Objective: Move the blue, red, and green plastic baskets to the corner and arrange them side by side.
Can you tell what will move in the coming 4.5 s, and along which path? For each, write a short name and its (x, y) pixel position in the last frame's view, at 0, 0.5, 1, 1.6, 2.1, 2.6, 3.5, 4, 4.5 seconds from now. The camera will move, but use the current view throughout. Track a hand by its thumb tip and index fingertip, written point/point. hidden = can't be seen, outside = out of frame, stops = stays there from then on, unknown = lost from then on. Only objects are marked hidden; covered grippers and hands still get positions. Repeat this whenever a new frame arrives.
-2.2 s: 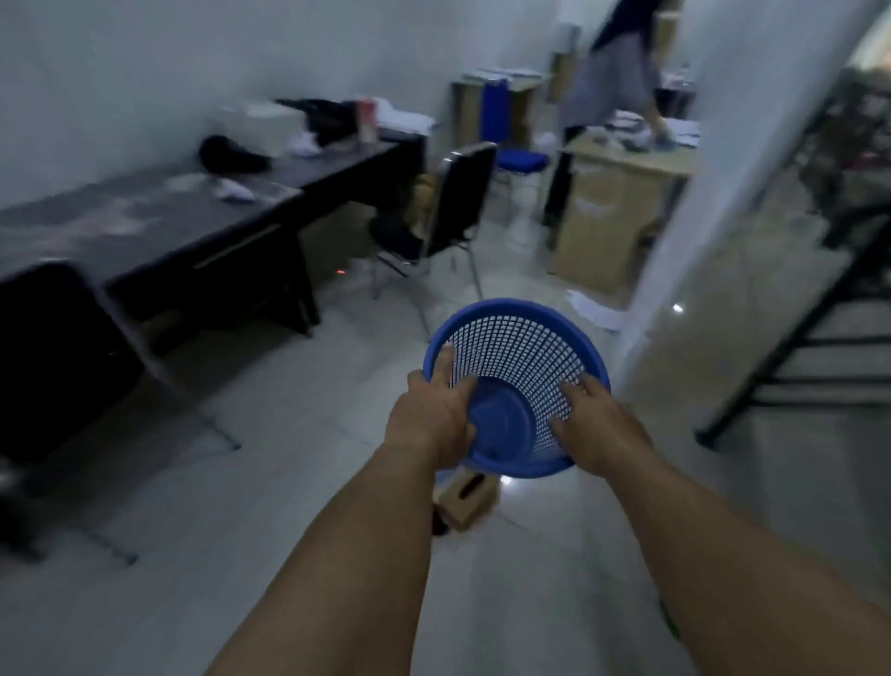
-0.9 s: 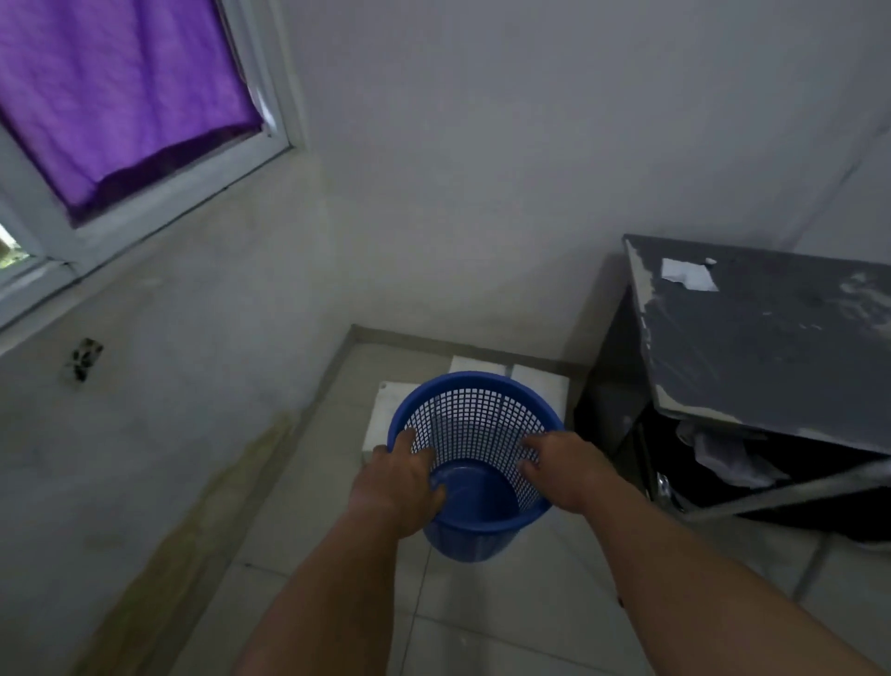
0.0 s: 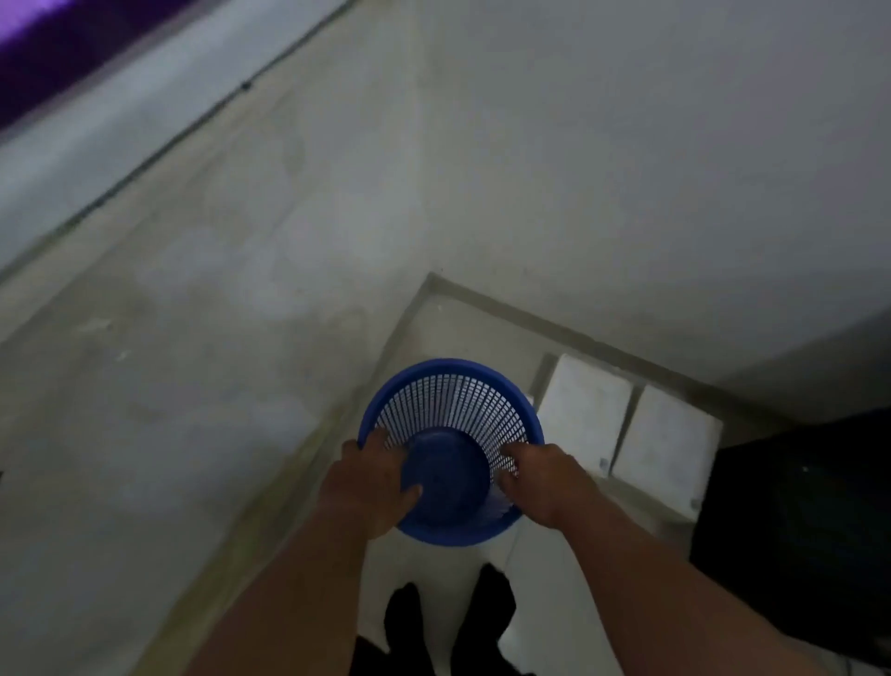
blue plastic mesh basket: (451, 452) (407, 506) (366, 491) (381, 456) (393, 491) stops
left hand: (421, 481)/(407, 438) (387, 525)/(375, 494) (349, 518)/(341, 489) (367, 499)/(360, 465) (378, 503)/(366, 474) (373, 454)/(383, 437) unknown
right hand: (499, 467)/(501, 450) (442, 514)/(449, 512) (398, 503)/(406, 496) (405, 486)/(408, 461) (403, 497)/(406, 469) (392, 457)/(385, 436) unknown

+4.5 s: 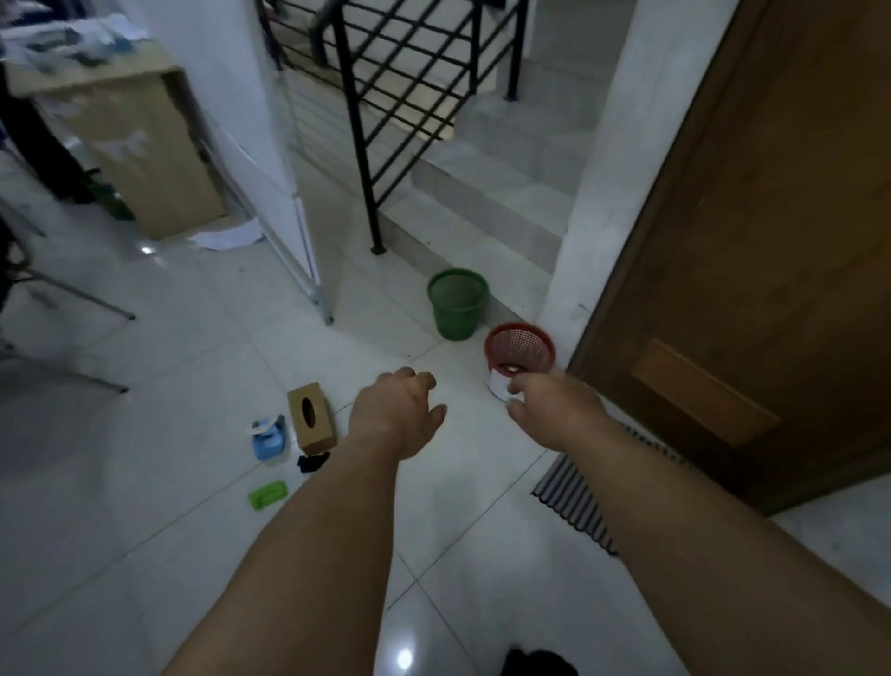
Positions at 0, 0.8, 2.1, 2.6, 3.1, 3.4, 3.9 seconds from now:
red plastic mesh basket with white paper label: (519, 355) (519, 355) (510, 320) (459, 228) (240, 325) outside hidden
left hand: (445, 401)/(429, 378) (497, 308)/(493, 284) (496, 316)/(493, 301) (462, 223)/(439, 206) (237, 325)/(164, 327) outside unknown
right hand: (508, 398)/(511, 389) (535, 311)/(544, 306) (525, 322)/(529, 316) (489, 220)/(487, 197) (275, 286)/(250, 262) outside unknown

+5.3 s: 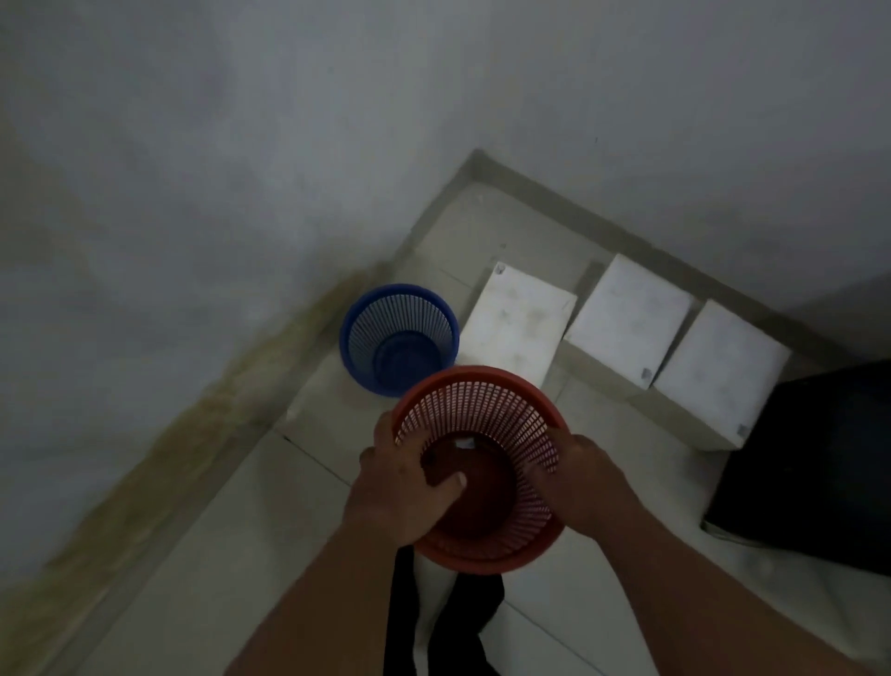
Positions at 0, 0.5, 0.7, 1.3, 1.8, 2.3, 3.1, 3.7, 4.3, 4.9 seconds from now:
red plastic mesh basket with white paper label: (479, 468) (479, 456) (479, 447) (474, 450) stops
left hand: (465, 477)/(437, 420) (468, 452)/(455, 419) (466, 440)/(456, 413) (460, 453)/(451, 418) (546, 297)/(542, 211) unknown
right hand: (524, 462)/(540, 432) (512, 450)/(527, 430) (509, 447)/(523, 426) (492, 464)/(509, 430) (562, 290)/(590, 242) unknown

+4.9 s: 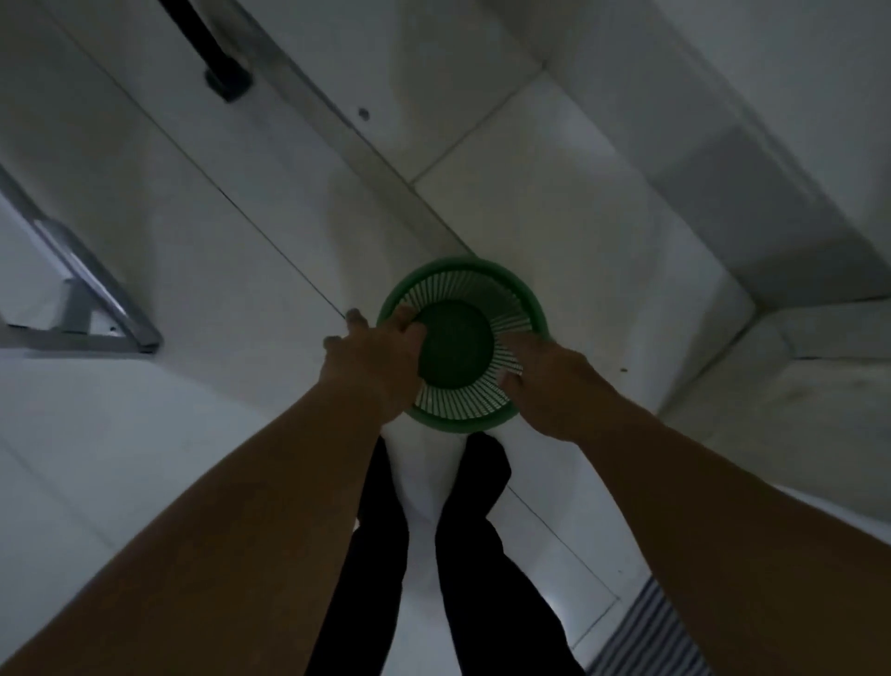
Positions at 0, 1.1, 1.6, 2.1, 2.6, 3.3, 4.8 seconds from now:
green plastic mesh basket: (462, 344) (414, 163) hidden hidden hidden hidden outside
left hand: (420, 373)/(418, 317) (260, 237)/(145, 120) unknown
right hand: (501, 368)/(505, 329) (618, 101)/outside unknown

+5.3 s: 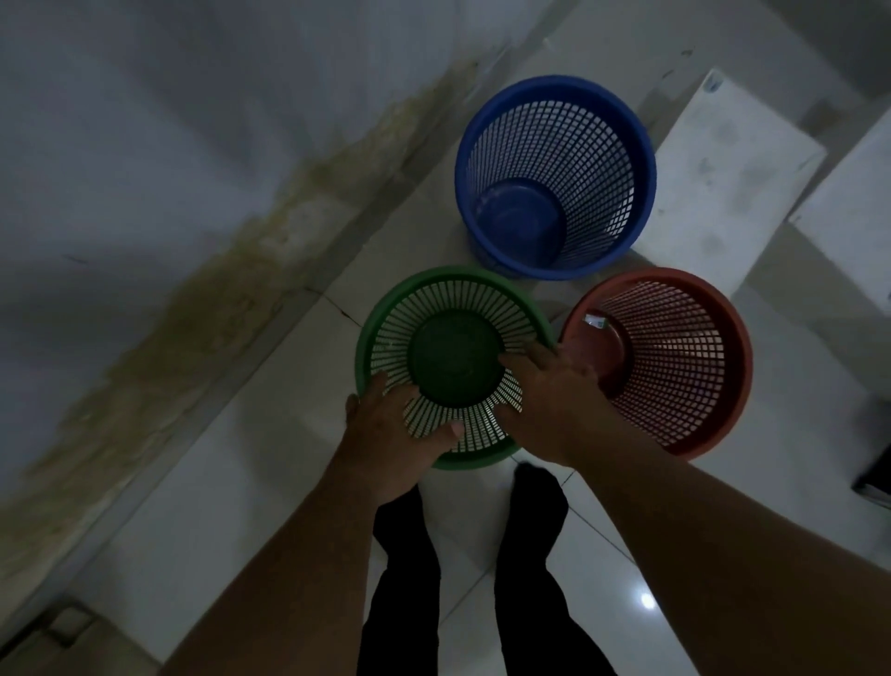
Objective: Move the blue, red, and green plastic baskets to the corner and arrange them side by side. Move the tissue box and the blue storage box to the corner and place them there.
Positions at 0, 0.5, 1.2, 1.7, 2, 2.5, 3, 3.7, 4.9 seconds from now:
left hand: (466, 424)/(422, 381) (523, 469)/(457, 383) unknown
right hand: (493, 404)/(501, 348) (595, 417)/(594, 379) unknown

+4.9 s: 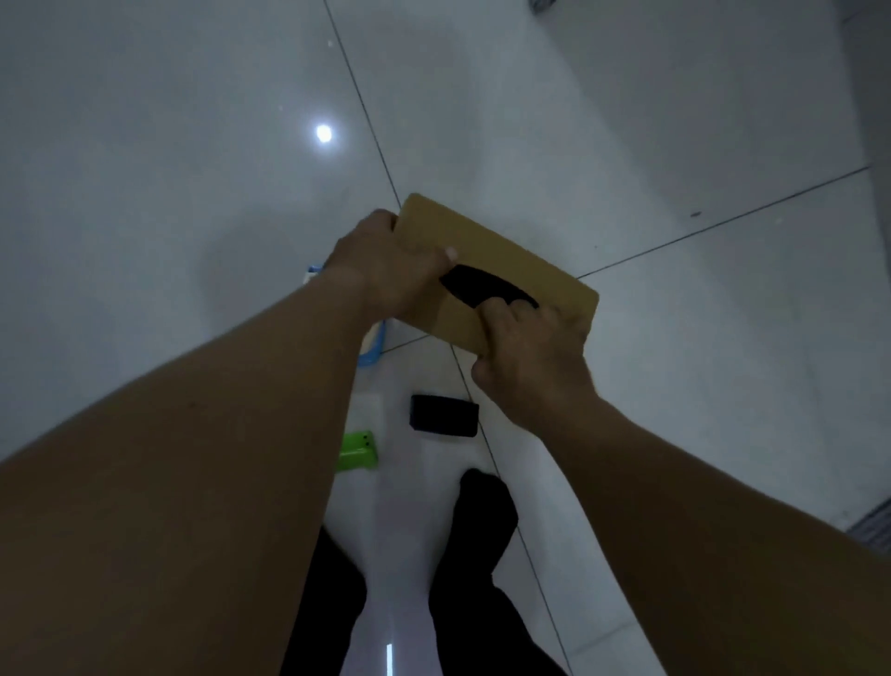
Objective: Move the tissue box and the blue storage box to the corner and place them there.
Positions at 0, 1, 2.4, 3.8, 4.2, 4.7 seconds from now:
tan tissue box with oval slot: (494, 283) hidden hidden outside outside outside

